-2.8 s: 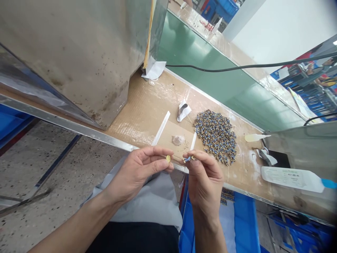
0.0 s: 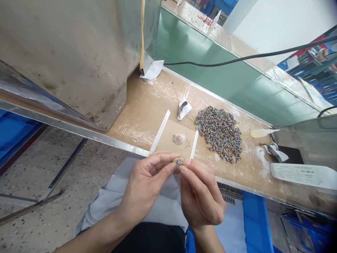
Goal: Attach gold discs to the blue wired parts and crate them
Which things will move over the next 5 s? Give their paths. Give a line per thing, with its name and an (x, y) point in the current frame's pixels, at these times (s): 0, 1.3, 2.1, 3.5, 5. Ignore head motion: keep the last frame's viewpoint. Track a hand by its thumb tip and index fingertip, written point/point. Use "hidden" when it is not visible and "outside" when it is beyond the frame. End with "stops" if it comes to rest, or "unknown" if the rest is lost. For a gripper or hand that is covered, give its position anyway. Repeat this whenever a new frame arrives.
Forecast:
gold disc: (177, 160) (186, 170) (220, 196) hidden hidden
blue wired part: (179, 163) (187, 177) (220, 200) hidden hidden
left hand: (180, 162)/(182, 157) (184, 171)/(187, 160) (226, 198)/(211, 183) (196, 192)/(189, 187) unknown
right hand: (183, 172)/(182, 169) (190, 173)/(190, 170) (225, 201)/(229, 201) (238, 198)/(239, 199) (218, 149)/(213, 149)

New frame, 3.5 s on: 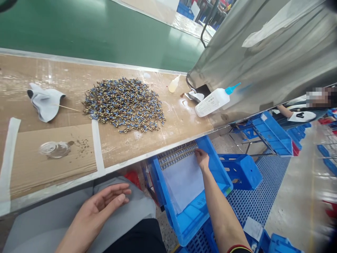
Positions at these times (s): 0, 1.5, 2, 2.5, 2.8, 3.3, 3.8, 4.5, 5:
blue wired part: hidden (119, 137) (125, 140) (131, 142) (127, 142) (126, 148) (64, 159) (15, 166) (16, 163)
right hand: (194, 149)/(196, 149) (119, 134)/(121, 136) unknown

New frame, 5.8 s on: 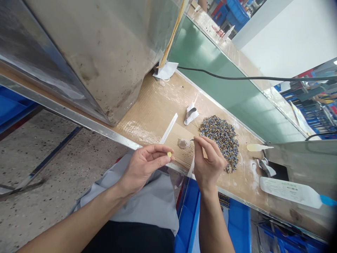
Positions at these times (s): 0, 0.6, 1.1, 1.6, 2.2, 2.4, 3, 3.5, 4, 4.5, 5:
gold disc: (169, 155) (181, 165) (187, 169) (188, 170) (188, 172) (190, 172) (189, 172) (188, 174) (199, 184) (224, 210) hidden
blue wired part: (192, 140) (192, 167) (192, 170) (192, 170) (192, 173) (193, 175) (190, 177) (190, 181) (200, 190) (224, 214) hidden
left hand: (173, 157)/(172, 151) (183, 167)/(182, 161) (191, 170)/(190, 164) (193, 172)/(193, 165) (191, 174)/(192, 167) (193, 176)/(194, 169) (190, 175)/(194, 171) (188, 175)/(187, 162) (198, 186)/(192, 169) (227, 211)/(212, 193) (213, 206)/(200, 193)
right hand: (198, 142)/(194, 137) (199, 168)/(200, 167) (196, 172)/(198, 170) (196, 173)/(199, 171) (196, 177)/(200, 175) (196, 179)/(200, 178) (188, 186)/(195, 187) (197, 185)/(202, 179) (207, 187)/(210, 187) (230, 216)/(233, 213) (231, 207)/(231, 209)

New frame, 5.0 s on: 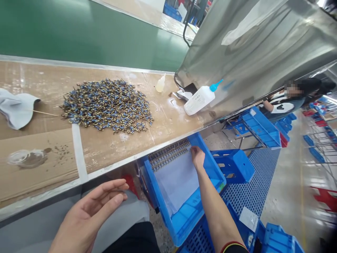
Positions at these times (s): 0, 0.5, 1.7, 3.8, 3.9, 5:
blue wired part: hidden hidden hidden (148, 141) (147, 139) outside
left hand: (124, 193)/(124, 184) (122, 190)/(121, 185) (83, 207)/(93, 197) unknown
right hand: (191, 147)/(193, 147) (189, 148)/(191, 147) (151, 124)/(150, 125) (145, 139)/(150, 137) (143, 140)/(149, 137) (4, 169)/outside

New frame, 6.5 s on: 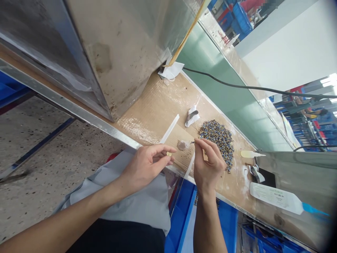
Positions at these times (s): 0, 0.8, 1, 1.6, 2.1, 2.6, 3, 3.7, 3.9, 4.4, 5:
gold disc: (169, 154) (178, 165) (179, 165) (179, 167) (180, 168) (179, 168) (178, 167) (183, 176) (184, 178) (197, 186) hidden
blue wired part: (193, 142) (184, 165) (185, 167) (184, 167) (182, 170) (180, 170) (180, 174) (184, 183) (186, 185) (198, 191) hidden
left hand: (172, 157)/(177, 152) (183, 169)/(188, 161) (182, 169)/(189, 161) (182, 171)/(192, 162) (179, 170)/(190, 163) (178, 172)/(187, 166) (176, 170)/(184, 165) (178, 177)/(180, 183) (178, 179)/(181, 185) (196, 189)/(193, 192) (199, 212)/(190, 205)
right hand: (199, 144)/(195, 140) (190, 169)/(190, 165) (190, 169)/(190, 165) (189, 171)/(188, 167) (190, 174)/(188, 171) (183, 180)/(181, 176) (187, 180)/(190, 173) (186, 180)/(185, 177) (187, 181)/(188, 179) (201, 192)/(205, 188) (229, 216)/(225, 214)

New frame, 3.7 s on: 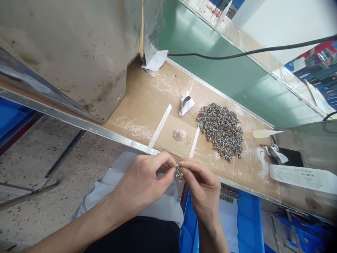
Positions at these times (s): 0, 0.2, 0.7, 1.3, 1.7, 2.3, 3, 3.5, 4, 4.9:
gold disc: (177, 166) (179, 167) (195, 174) hidden hidden hidden hidden hidden hidden hidden
blue wired part: (179, 173) (181, 174) (197, 179) hidden hidden hidden hidden hidden hidden hidden
left hand: (172, 167)/(174, 172) (173, 169)/(175, 175) (194, 177)/(191, 181) (206, 202)/(198, 196) (201, 198)/(191, 193) (202, 194)/(191, 192) (189, 190)/(183, 190) (181, 185)/(177, 186) (170, 178)/(167, 179) (79, 143)/(92, 140)
right hand: (181, 169)/(180, 166) (182, 170)/(182, 168) (201, 180)/(202, 176) (247, 204)/(243, 202) (235, 196)/(238, 198) (252, 204)/(249, 204) (236, 162)/(231, 156) (237, 164)/(228, 161) (229, 159)/(224, 156) unknown

